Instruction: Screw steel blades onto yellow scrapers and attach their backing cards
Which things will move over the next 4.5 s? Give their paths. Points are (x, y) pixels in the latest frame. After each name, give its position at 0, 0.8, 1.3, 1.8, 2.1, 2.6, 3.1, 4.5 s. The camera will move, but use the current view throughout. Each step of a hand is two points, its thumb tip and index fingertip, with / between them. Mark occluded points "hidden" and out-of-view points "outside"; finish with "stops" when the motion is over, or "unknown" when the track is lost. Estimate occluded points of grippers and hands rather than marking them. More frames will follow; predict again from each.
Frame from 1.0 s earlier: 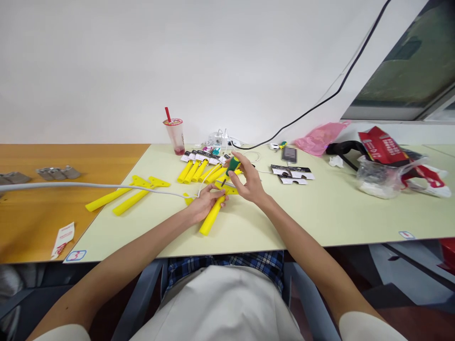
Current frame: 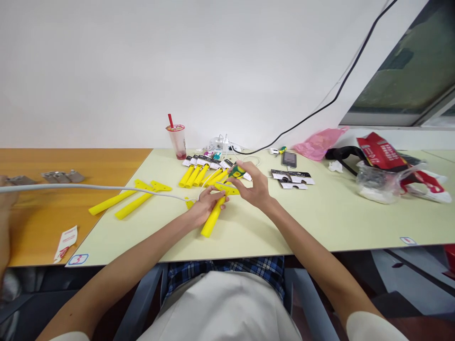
green and yellow screwdriver: (235, 172) (277, 162) (276, 163) (280, 158) (282, 156) (271, 160) (267, 162) (261, 167)
yellow scraper with steel blade: (216, 210) (214, 201) (214, 201) (215, 203) (219, 202) (228, 203) (227, 206) (228, 208)
left hand: (229, 192)/(218, 189) (222, 187)/(215, 181) (222, 186)/(216, 180) (224, 186)/(215, 181) (227, 185)/(219, 184) (236, 187)/(226, 186) stops
right hand: (229, 182)/(237, 162) (271, 159)/(280, 150) (268, 161)/(278, 152) (274, 157)/(285, 147) (276, 155)/(287, 144) (265, 160)/(275, 151) (261, 164)/(272, 153) (255, 174)/(263, 153)

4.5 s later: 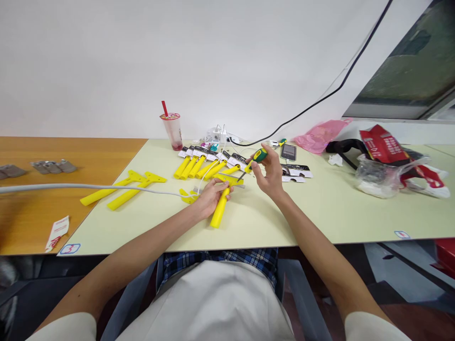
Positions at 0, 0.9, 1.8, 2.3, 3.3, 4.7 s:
green and yellow screwdriver: (257, 158) (249, 164) (249, 162) (249, 163) (251, 161) (248, 159)
right hand: (251, 166)/(260, 144) (240, 173)/(250, 150) (245, 173)/(252, 148) (243, 173)/(251, 147) (243, 173)/(256, 144) (244, 173)/(253, 144)

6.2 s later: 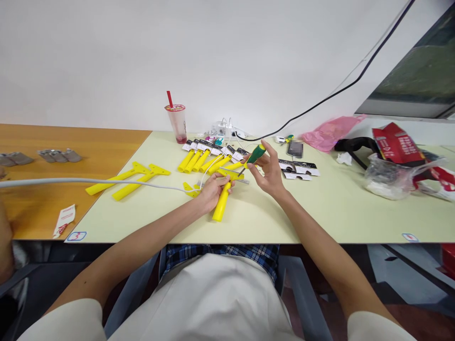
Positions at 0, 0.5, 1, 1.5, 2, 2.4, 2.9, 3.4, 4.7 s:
green and yellow screwdriver: (255, 156) (251, 158) (250, 158) (251, 158) (252, 159) (251, 158) (261, 151) (281, 149) (314, 164)
yellow scraper with steel blade: (224, 195) (224, 198) (225, 199) (225, 199) (225, 199) (224, 199) (228, 195) (225, 185) (223, 175)
black and white backing card: hidden hidden hidden hidden hidden hidden hidden (310, 163) (290, 165)
left hand: (232, 178)/(223, 175) (232, 181)/(224, 177) (234, 183)/(227, 180) (234, 182)/(228, 180) (235, 182)/(228, 180) (234, 182)/(227, 180) (238, 185)/(233, 176) (235, 175)/(228, 168) (225, 164)/(228, 156)
right hand: (251, 169)/(260, 140) (247, 169)/(254, 143) (247, 169)/(252, 144) (250, 168)/(253, 145) (247, 169)/(252, 144) (246, 171)/(252, 144) (254, 162)/(266, 137) (272, 154)/(286, 137) (304, 166)/(314, 170)

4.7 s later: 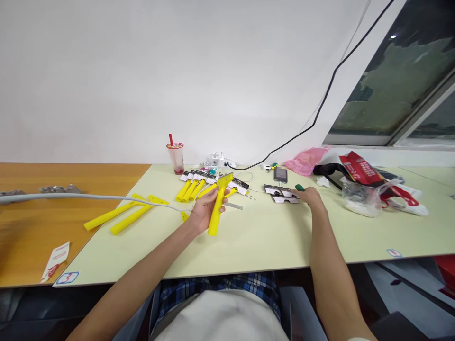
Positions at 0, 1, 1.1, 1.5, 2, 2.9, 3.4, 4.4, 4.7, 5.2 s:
green and yellow screwdriver: (299, 189) (297, 185) (296, 179) (261, 175) (252, 187) (256, 187) (262, 185) (250, 192) (253, 189) (257, 187)
yellow scraper with steel blade: (219, 203) (215, 208) (216, 202) (220, 148) (235, 157) (237, 170) (238, 184) (234, 183) (237, 180) (240, 173)
black and white backing card: (279, 190) (281, 189) (282, 174) (248, 163) (240, 176) (237, 176) (238, 174) (226, 174) (228, 171) (237, 179)
left hand: (220, 192)/(223, 185) (220, 195)/(223, 196) (218, 187)/(221, 190) (222, 132)/(217, 138) (245, 151)/(239, 143) (246, 164)/(240, 157) (243, 171)/(236, 171) (225, 169)/(226, 169) (223, 166)/(225, 170) (239, 174)/(243, 148)
right hand: (291, 190)/(300, 194) (288, 186)/(295, 191) (288, 180)/(292, 186) (251, 174)/(250, 172) (243, 187)/(243, 187) (245, 182)/(245, 179) (249, 177)/(254, 182) (237, 196)/(237, 191) (235, 191)/(241, 186) (243, 187)/(246, 182)

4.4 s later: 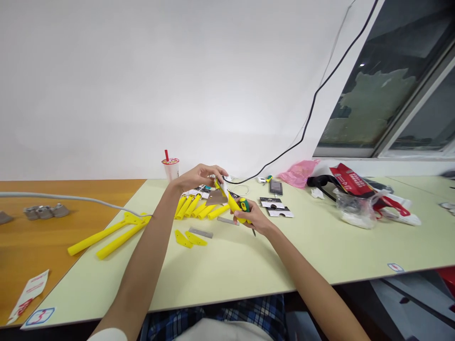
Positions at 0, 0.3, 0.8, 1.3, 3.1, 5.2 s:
green and yellow screwdriver: (246, 207) (248, 204) (252, 202) (260, 198) (257, 204) (255, 213)
yellow scraper with steel blade: (230, 199) (232, 196) (235, 188) (249, 178) (234, 195) (233, 213)
black and white backing card: (221, 190) (223, 186) (232, 195) (243, 184) (223, 186) (243, 203)
left hand: (219, 185)/(221, 185) (217, 182)/(219, 186) (234, 189)/(237, 164) (244, 201)/(243, 196) unknown
right hand: (233, 212)/(233, 206) (231, 207)/(237, 201) (238, 202)/(241, 197) (249, 195)/(252, 188) (239, 200)/(243, 206) (244, 201)/(249, 207)

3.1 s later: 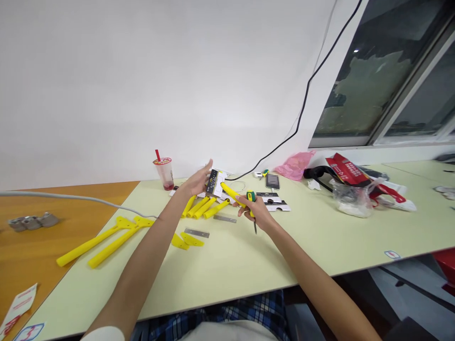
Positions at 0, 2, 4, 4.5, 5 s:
green and yellow screwdriver: (252, 200) (251, 208) (140, 219) (145, 224) (221, 247)
yellow scraper with steel blade: (229, 191) (228, 211) (224, 213) stops
black and white backing card: (216, 184) (239, 199) stops
yellow scraper without blade: (119, 242) (119, 242) (119, 242) (115, 254) (195, 279)
right hand: (233, 197)/(238, 202) (239, 197)/(244, 203) (137, 237)/(143, 221) (127, 239)/(150, 236) (202, 268)/(226, 259)

